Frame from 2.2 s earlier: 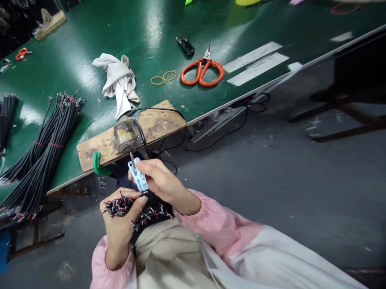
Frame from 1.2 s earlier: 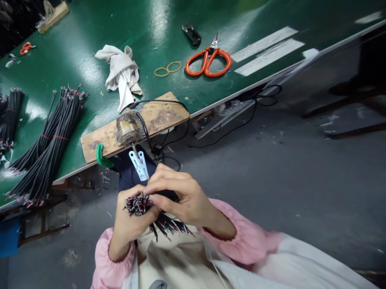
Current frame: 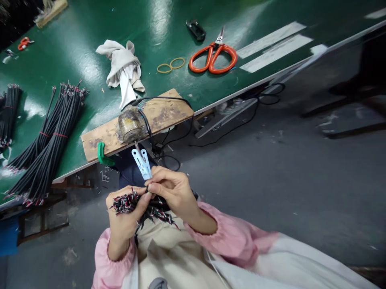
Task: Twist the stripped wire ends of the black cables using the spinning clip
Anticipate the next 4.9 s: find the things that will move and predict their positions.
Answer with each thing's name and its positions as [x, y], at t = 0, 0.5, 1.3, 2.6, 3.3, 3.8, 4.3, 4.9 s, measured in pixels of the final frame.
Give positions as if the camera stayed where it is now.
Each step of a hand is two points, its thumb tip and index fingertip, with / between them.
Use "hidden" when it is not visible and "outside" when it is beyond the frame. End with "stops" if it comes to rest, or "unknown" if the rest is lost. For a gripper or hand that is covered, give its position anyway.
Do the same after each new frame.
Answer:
bundle of black cables with stripped ends: [128, 204] [123, 203] [124, 203] [124, 195] [132, 202] [129, 203] [121, 203] [126, 194]
left hand: [148, 191]/[150, 193] [144, 190]/[145, 196] [144, 187]/[146, 194] [147, 186]/[147, 189] [156, 193]/[154, 199] [153, 195]/[146, 199] [147, 190]/[142, 195] [153, 182]/[146, 187]
right hand: [145, 185]/[146, 192] [148, 181]/[148, 187] [147, 184]/[146, 190] [150, 146]/[139, 170] [152, 185]/[147, 193] [148, 185]/[151, 194] [143, 150]/[139, 171] [147, 143]/[139, 169]

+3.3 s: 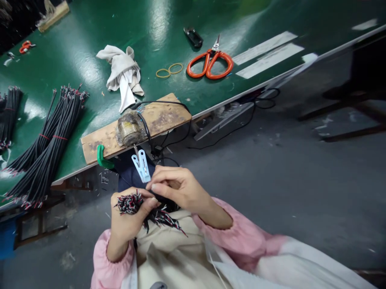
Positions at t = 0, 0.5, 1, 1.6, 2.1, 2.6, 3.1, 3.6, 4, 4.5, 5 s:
bundle of black cables with stripped ends: [131, 205] [128, 206] [120, 206] [125, 197] [125, 204] [126, 212] [127, 209] stops
left hand: [154, 196]/[153, 202] [152, 197]/[145, 202] [146, 193]/[141, 198] [152, 185]/[145, 190] [141, 190]/[144, 202] [149, 198]/[149, 212] [145, 194]/[144, 205] [146, 191]/[145, 199] [142, 191]/[146, 196] [147, 191]/[152, 200] [151, 194]/[149, 200]
right hand: [151, 188]/[146, 196] [147, 188]/[150, 197] [142, 154]/[138, 174] [146, 146]/[138, 172] [149, 181]/[153, 187] [150, 187]/[143, 192] [147, 200]/[145, 204] [145, 185]/[147, 193] [148, 186]/[148, 196] [150, 186]/[152, 196] [144, 158]/[150, 170]

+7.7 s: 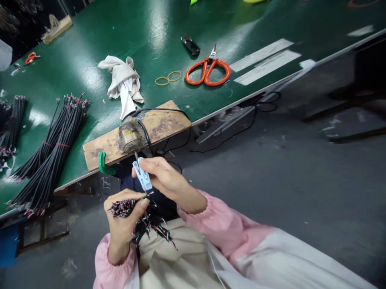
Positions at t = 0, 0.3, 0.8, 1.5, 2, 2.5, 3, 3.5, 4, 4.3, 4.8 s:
bundle of black cables with stripped ends: [125, 209] [128, 205] [135, 212] [129, 219] [131, 222] [127, 218] stops
left hand: [148, 196]/[148, 199] [147, 192]/[150, 199] [156, 200]/[154, 203] [152, 206]/[151, 215] [152, 205]/[155, 210] [147, 201]/[147, 205] [145, 200]/[146, 203] [145, 201]/[147, 205] [144, 200]/[145, 203] [146, 202]/[148, 205] [147, 202]/[149, 204]
right hand: [137, 158]/[135, 177] [142, 152]/[137, 182] [158, 199]/[155, 207] [150, 196]/[151, 205] [148, 194]/[149, 204] [155, 219]/[145, 213] [156, 198]/[144, 197] [149, 196]/[142, 195] [152, 196]/[144, 198] [152, 194]/[146, 198] [149, 196]/[147, 195]

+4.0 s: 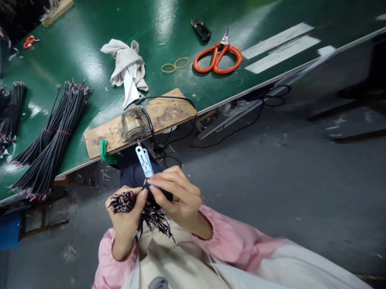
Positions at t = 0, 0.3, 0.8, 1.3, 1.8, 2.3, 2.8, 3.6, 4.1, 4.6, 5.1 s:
bundle of black cables with stripped ends: [125, 203] [126, 204] [127, 204] [124, 202] [133, 201] [134, 205] [117, 197] [124, 201] [116, 210] [123, 195] [126, 199]
left hand: [144, 188]/[145, 191] [146, 190]/[147, 193] [147, 190]/[148, 192] [145, 189]/[148, 196] [153, 193]/[145, 198] [155, 196]/[155, 201] [138, 187]/[137, 196] [152, 196]/[148, 202] [144, 197]/[143, 201] [148, 181]/[147, 184] [151, 184]/[151, 189]
right hand: [152, 184]/[145, 185] [153, 182]/[146, 186] [150, 183]/[148, 183] [146, 186]/[142, 183] [141, 188]/[145, 192] [149, 187]/[151, 197] [144, 180]/[144, 183] [146, 191]/[147, 198] [146, 155]/[147, 170] [139, 144]/[136, 168] [153, 149]/[145, 169]

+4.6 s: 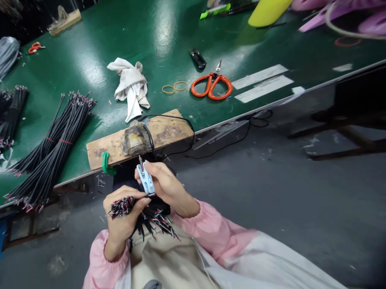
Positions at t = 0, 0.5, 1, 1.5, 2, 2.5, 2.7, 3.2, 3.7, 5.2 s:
bundle of black cables with stripped ends: [124, 208] [127, 212] [141, 217] [131, 228] [126, 221] [125, 206] [127, 203] [128, 211] [139, 210] [131, 208]
left hand: [149, 194]/[147, 197] [152, 198]/[152, 204] [164, 209]/[153, 215] [153, 214]/[151, 221] [151, 213]/[148, 220] [148, 196]/[149, 200] [149, 194]/[150, 198] [150, 200]/[153, 207] [155, 206]/[153, 212] [151, 202]/[149, 207]
right hand: [143, 161]/[138, 181] [154, 163]/[144, 181] [149, 204]/[146, 211] [153, 210]/[151, 215] [147, 217]/[149, 216] [142, 161]/[138, 179] [149, 162]/[139, 181] [152, 178]/[145, 186] [149, 199]/[149, 209] [148, 192]/[153, 196]

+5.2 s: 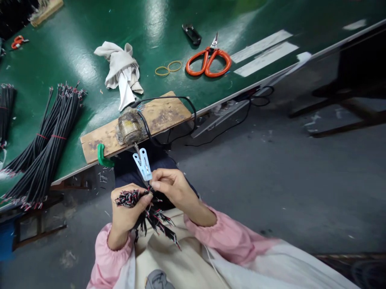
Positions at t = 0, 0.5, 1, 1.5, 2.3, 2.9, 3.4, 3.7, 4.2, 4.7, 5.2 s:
bundle of black cables with stripped ends: [131, 200] [127, 198] [123, 196] [127, 199] [128, 202] [128, 202] [120, 201] stops
left hand: [151, 192]/[149, 197] [153, 191]/[150, 196] [148, 183]/[149, 186] [152, 188]/[153, 196] [150, 191]/[150, 200] [153, 191]/[149, 204] [140, 191]/[140, 197] [143, 189]/[140, 195] [145, 190]/[142, 196] [139, 188]/[136, 195] [140, 188]/[139, 195]
right hand: [147, 182]/[153, 186] [148, 171]/[149, 177] [141, 150]/[138, 167] [147, 166]/[143, 173] [148, 187]/[151, 193] [151, 188]/[146, 193] [143, 185]/[138, 190] [143, 181]/[141, 189] [141, 182]/[143, 190] [149, 181]/[141, 182] [143, 183]/[139, 183]

